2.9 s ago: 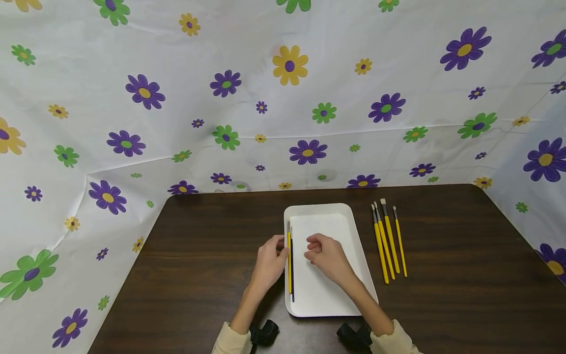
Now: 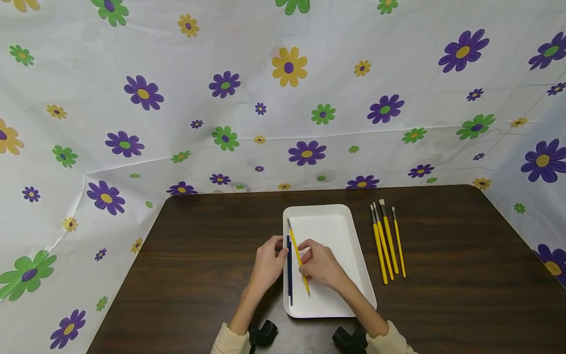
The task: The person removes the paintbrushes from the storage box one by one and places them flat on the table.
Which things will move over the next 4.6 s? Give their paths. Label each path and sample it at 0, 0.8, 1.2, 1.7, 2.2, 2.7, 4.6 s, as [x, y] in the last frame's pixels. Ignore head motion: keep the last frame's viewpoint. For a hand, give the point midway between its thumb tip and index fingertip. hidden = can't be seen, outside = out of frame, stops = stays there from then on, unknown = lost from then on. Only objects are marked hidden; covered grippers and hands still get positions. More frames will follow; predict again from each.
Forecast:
thin yellow paintbrush: [299, 258] [316, 239] [326, 232] [344, 224] [362, 218] [382, 219] [409, 240]
right hand: [302, 262] [321, 247] [331, 240] [349, 231] [367, 226] [387, 225] [421, 243]

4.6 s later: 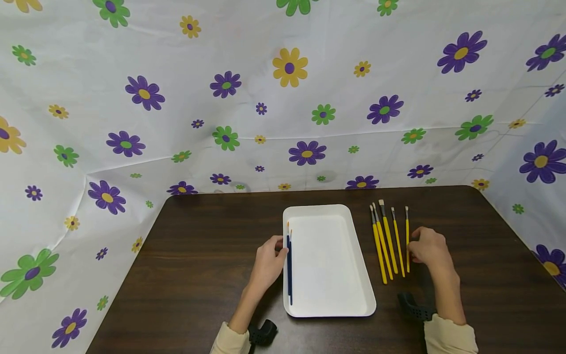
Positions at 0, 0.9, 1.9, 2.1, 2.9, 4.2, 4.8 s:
right hand: [420, 243] [385, 223] [342, 227] [333, 232] [303, 259] [292, 269] [298, 265]

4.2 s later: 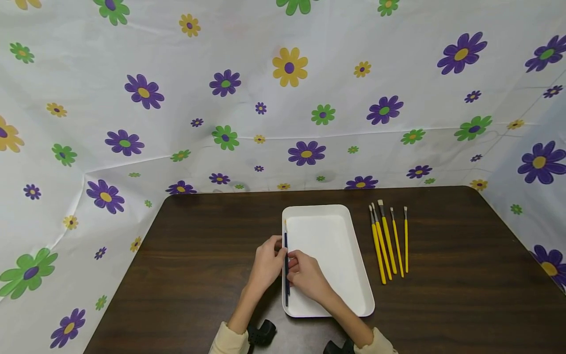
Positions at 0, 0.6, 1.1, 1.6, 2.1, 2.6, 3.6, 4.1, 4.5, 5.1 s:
dark blue paintbrush: [287, 257] [292, 256] [299, 246] [307, 241] [316, 234] [333, 227] [365, 214] [376, 216] [392, 220] [402, 229]
right hand: [291, 268] [297, 265] [304, 258] [312, 252] [322, 245] [337, 235] [368, 227] [380, 227] [397, 229] [411, 237]

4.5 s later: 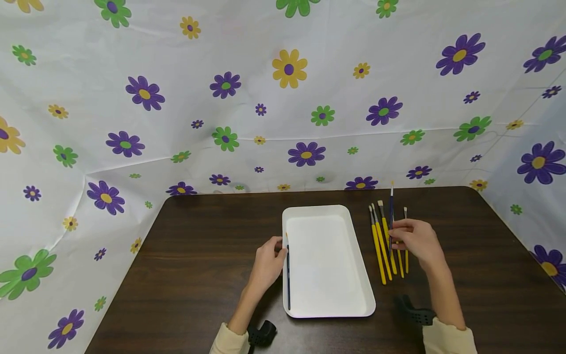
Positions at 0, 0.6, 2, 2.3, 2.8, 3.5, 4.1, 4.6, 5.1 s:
dark blue paintbrush: [392, 220] [402, 229] [397, 242] stops
right hand: [397, 230] [411, 238] [406, 236] [397, 232] [377, 231] [344, 239] [323, 251] [306, 262] [294, 271]

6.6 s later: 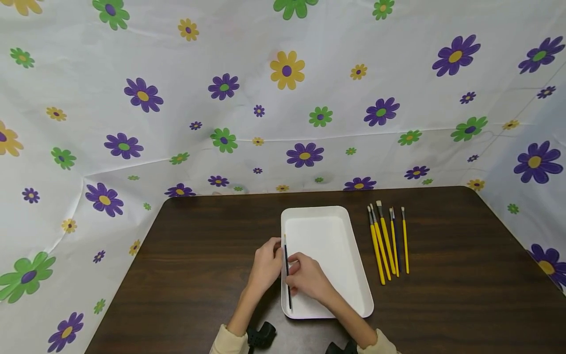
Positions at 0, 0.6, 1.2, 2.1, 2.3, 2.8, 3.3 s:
dark blue paintbrush: [287, 270] [302, 256] [340, 231] [392, 226] [402, 229] [405, 237] [402, 240]
right hand: [291, 273] [306, 259] [344, 232] [397, 230] [407, 234] [413, 239] [411, 240]

